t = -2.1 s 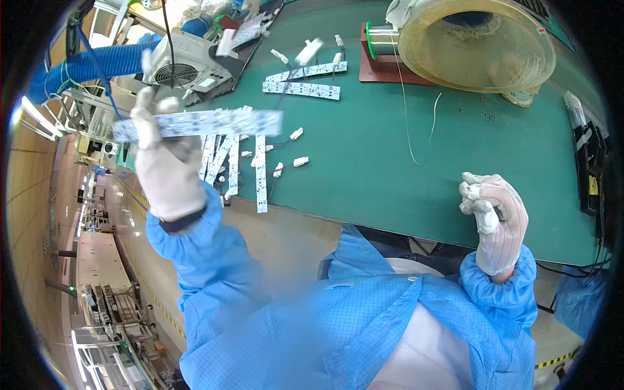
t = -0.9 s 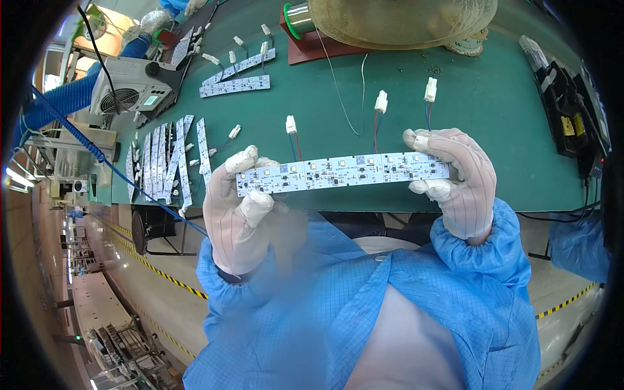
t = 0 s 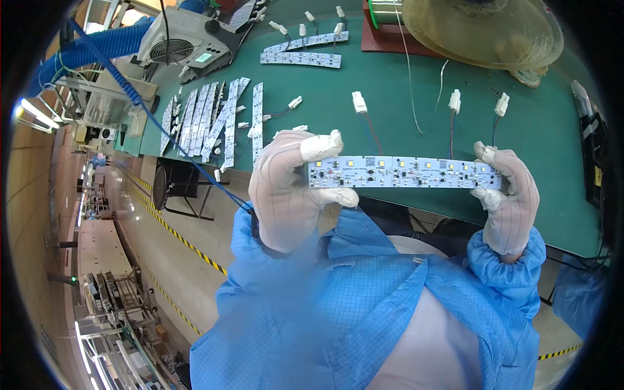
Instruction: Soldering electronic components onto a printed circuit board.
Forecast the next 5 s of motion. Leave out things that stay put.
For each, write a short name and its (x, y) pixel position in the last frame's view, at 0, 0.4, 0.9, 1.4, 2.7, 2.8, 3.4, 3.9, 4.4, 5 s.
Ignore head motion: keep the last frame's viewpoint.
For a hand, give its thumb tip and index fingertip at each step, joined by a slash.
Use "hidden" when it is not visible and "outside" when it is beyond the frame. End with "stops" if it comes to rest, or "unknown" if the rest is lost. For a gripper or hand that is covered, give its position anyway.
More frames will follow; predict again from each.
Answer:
white LED circuit strip with three connectors: (407, 173) (410, 174) (411, 178) (417, 184) (277, 102) (273, 78) (303, 47) stops
white LED circuit strip with three connectors: (257, 124) (257, 124) (257, 124) (257, 124) (257, 124) (257, 124) (257, 124) (223, 110) (379, 142) (421, 161)
left hand: (361, 207)/(321, 136) (363, 218)/(337, 149) (366, 202)/(329, 146) (352, 204)/(322, 143) (193, 97)/(196, 82) (211, 73)/(214, 63) (283, 50)/(263, 42) (238, 92)/(226, 80) (334, 113)/(336, 97) (365, 181)/(373, 113)
right hand: (465, 195)/(483, 154) (467, 193)/(483, 154) (470, 211)/(485, 167) (471, 232)/(488, 178) (458, 219)/(475, 170) (462, 209)/(476, 170) (467, 180)/(476, 158) (458, 181)/(467, 168) (443, 235)/(480, 153) (488, 181)/(484, 141)

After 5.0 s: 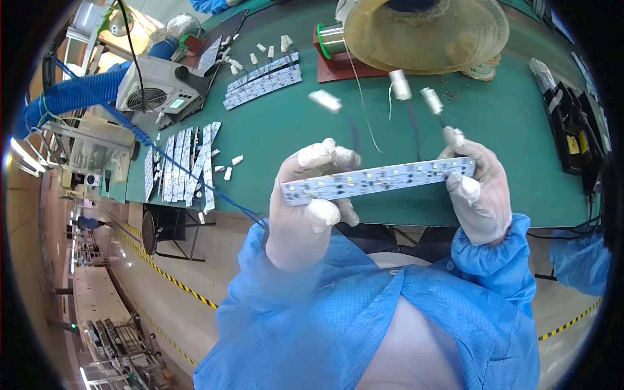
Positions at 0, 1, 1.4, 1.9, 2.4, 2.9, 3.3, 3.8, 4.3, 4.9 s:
white LED circuit strip with three connectors: (378, 179) (382, 195) (366, 202) (364, 204) (265, 123) (258, 99) stops
white LED circuit strip with three connectors: (208, 170) (208, 170) (208, 170) (208, 170) (185, 169) (157, 169) (132, 170) (354, 161) (358, 171) (361, 165)
left hand: (319, 210)/(324, 145) (322, 246)/(310, 189) (315, 218)/(292, 186) (300, 225)/(286, 188) (198, 128)/(208, 133) (218, 161)/(200, 170) (151, 162)/(149, 160) (327, 141)/(348, 126) (294, 157)/(324, 134) (289, 159)/(305, 126)
right hand: (447, 183)/(439, 146) (443, 203)/(453, 144) (422, 225)/(445, 168) (419, 232)/(446, 178) (424, 253)/(430, 170) (425, 227)/(427, 171) (432, 207)/(431, 171) (417, 221)/(432, 162) (422, 200)/(436, 159) (426, 189)/(441, 154)

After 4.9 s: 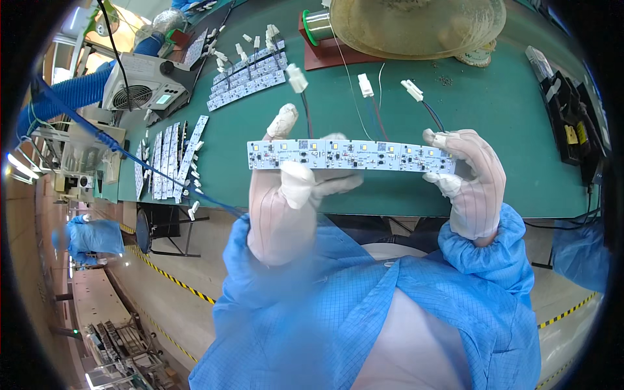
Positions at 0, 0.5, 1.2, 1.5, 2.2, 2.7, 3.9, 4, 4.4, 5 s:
white LED circuit strip with three connectors: (351, 155) (350, 165) (357, 171) (355, 168) (361, 174) (235, 94) (264, 18) (264, 18) (264, 18) hidden
white LED circuit strip with three connectors: (188, 156) (188, 156) (188, 156) (188, 156) (188, 156) (188, 156) (188, 156) (188, 156) (167, 146) (349, 153)
left hand: (273, 151)/(290, 115) (288, 197)/(238, 153) (300, 209)/(254, 169) (293, 191)/(249, 159) (279, 186)/(256, 154) (187, 110)/(184, 109) (193, 85)/(183, 85) (196, 129)/(182, 136) (178, 139)/(163, 145) (324, 137)/(326, 123)
right hand: (421, 179)/(437, 142) (426, 177)/(440, 142) (430, 173)/(438, 140) (427, 181)/(444, 143) (418, 208)/(434, 159) (415, 209)/(433, 151) (415, 191)/(424, 162) (410, 192)/(419, 164) (419, 183)/(423, 164) (411, 210)/(427, 139)

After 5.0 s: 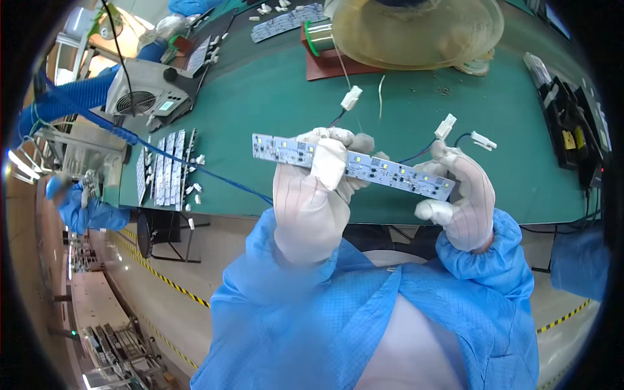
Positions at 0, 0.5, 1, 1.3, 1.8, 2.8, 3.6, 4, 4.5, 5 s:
white LED circuit strip with three connectors: (353, 164) (358, 172) (364, 176) (361, 178) (349, 177) (337, 177) (334, 177) (334, 177) (358, 179) (393, 172)
black-handled soldering iron: hidden hidden hidden hidden (564, 135) (479, 221) (471, 218) (504, 186) (457, 151) (505, 138)
left hand: (330, 150)/(332, 135) (274, 147)/(284, 106) (314, 150)/(354, 135) (330, 150)/(366, 142) (325, 152)/(335, 126) (317, 153)/(338, 126) (322, 151)/(338, 123) (318, 152)/(337, 126) (336, 153)/(367, 133) (332, 225)/(303, 143)
right hand: (411, 219)/(428, 151) (421, 204)/(427, 159) (425, 209)/(425, 158) (418, 222)/(425, 161) (577, 179)/(541, 121) (524, 268)/(509, 242) (513, 265)/(498, 234) (539, 262)/(522, 212) (439, 212)/(456, 191) (475, 191)/(515, 180)

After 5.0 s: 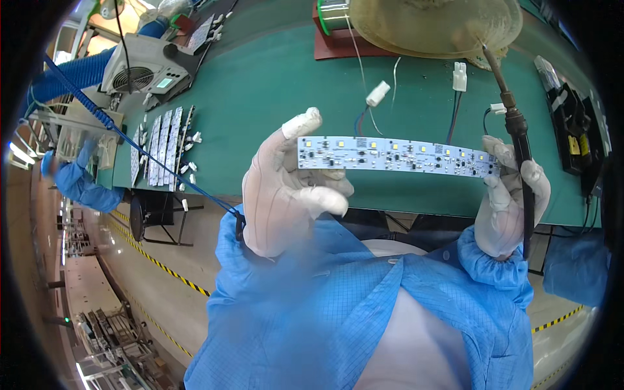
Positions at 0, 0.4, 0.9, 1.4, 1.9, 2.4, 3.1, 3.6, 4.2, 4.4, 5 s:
white LED circuit strip with three connectors: (402, 155) (408, 162) (414, 174) (406, 175) (403, 174) (402, 182) (278, 94) (255, 56) stops
white LED circuit strip with three connectors: (183, 146) (183, 146) (183, 146) (183, 146) (183, 146) (183, 146) hidden hidden (171, 135) (160, 134) (305, 130)
black-handled soldering iron: (518, 131) (504, 123) (505, 130) (506, 133) (502, 128) (495, 126) (534, 136) (504, 127) (495, 127) (496, 127) (518, 137)
left hand: (342, 205)/(308, 119) (355, 212)/(320, 137) (336, 181)/(322, 160) (336, 179)/(318, 160) (340, 185)/(321, 161) (338, 185)/(318, 142) (186, 124)/(207, 113) (187, 73)/(181, 86) (173, 143)/(170, 147) (176, 144)/(170, 143) (256, 104)/(288, 89)
right hand: (485, 181)/(526, 173) (484, 173)/(516, 146) (506, 177)/(520, 147) (506, 183)/(520, 154) (504, 176)/(518, 151) (505, 176)/(513, 136) (520, 222)/(537, 171) (519, 185)/(511, 144) (511, 171)/(502, 150) (512, 171)/(502, 151) (532, 201)/(512, 161)

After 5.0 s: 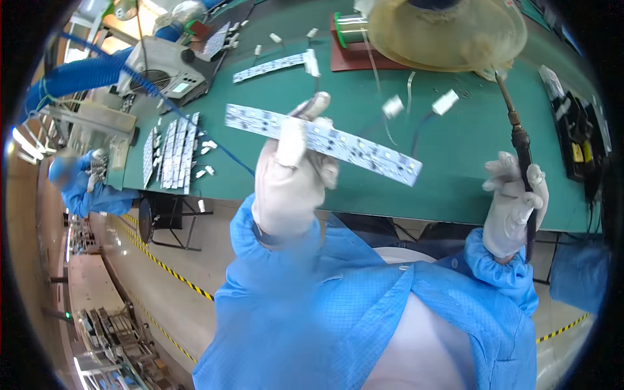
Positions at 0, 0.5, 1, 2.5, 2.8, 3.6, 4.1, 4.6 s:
white LED circuit strip with three connectors: (324, 139) (402, 166) (403, 172) (415, 166) (421, 160) (417, 133) stops
black-handled soldering iron: (522, 146) (499, 150) (501, 143) (513, 148) (516, 150) (535, 149) (553, 131) (533, 130)
short piece of solder wire: (409, 92) (409, 92) (409, 92) (409, 92) (409, 92) (409, 92) (375, 136) (453, 79)
left hand: (279, 113)/(307, 99) (374, 150)/(370, 119) (356, 150)/(392, 123) (413, 142)/(411, 116) (345, 129)/(340, 125) (307, 174)/(320, 154) (359, 148)/(356, 135) (444, 83)/(437, 74)
right hand: (535, 206)/(516, 169) (457, 206)/(483, 198) (462, 207)/(490, 186) (472, 206)/(507, 183) (473, 206)/(508, 183) (525, 179)/(530, 156) (561, 127)/(553, 115) (548, 125)/(535, 118)

